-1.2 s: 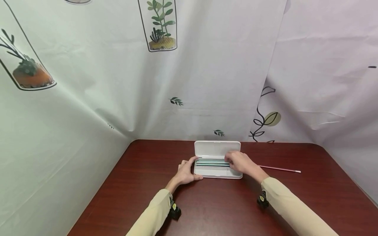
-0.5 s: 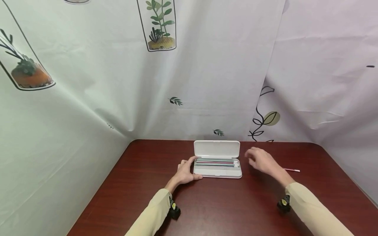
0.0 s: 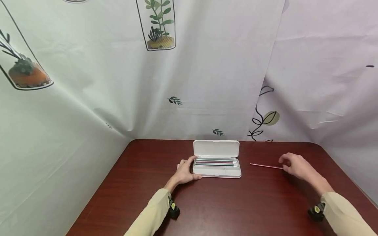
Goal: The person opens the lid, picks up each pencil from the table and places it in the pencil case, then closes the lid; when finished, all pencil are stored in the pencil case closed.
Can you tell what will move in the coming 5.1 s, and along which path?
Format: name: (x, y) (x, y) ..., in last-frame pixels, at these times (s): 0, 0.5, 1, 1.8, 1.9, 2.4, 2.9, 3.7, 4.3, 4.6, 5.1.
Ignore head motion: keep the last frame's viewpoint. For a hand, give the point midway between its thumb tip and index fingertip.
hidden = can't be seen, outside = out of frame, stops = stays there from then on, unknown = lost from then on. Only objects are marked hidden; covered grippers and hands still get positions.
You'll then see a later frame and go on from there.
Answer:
pink pencil: (274, 167) (274, 167) (275, 167) (273, 167) (273, 167) (274, 167) (267, 165) (253, 163) (230, 160) (221, 161) (217, 162)
right hand: (282, 167) (287, 170) (286, 172) (287, 173) (287, 173) (288, 173) (281, 171) (261, 167) (246, 165) (239, 165) (232, 164)

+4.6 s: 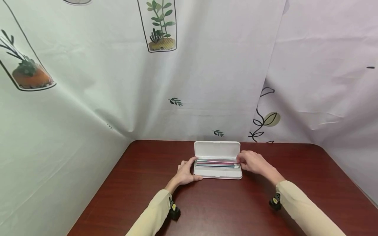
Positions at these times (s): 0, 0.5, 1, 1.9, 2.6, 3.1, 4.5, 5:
right hand: (240, 166) (233, 165) (228, 165) (235, 163) (243, 148) (238, 141) (235, 146) (235, 149)

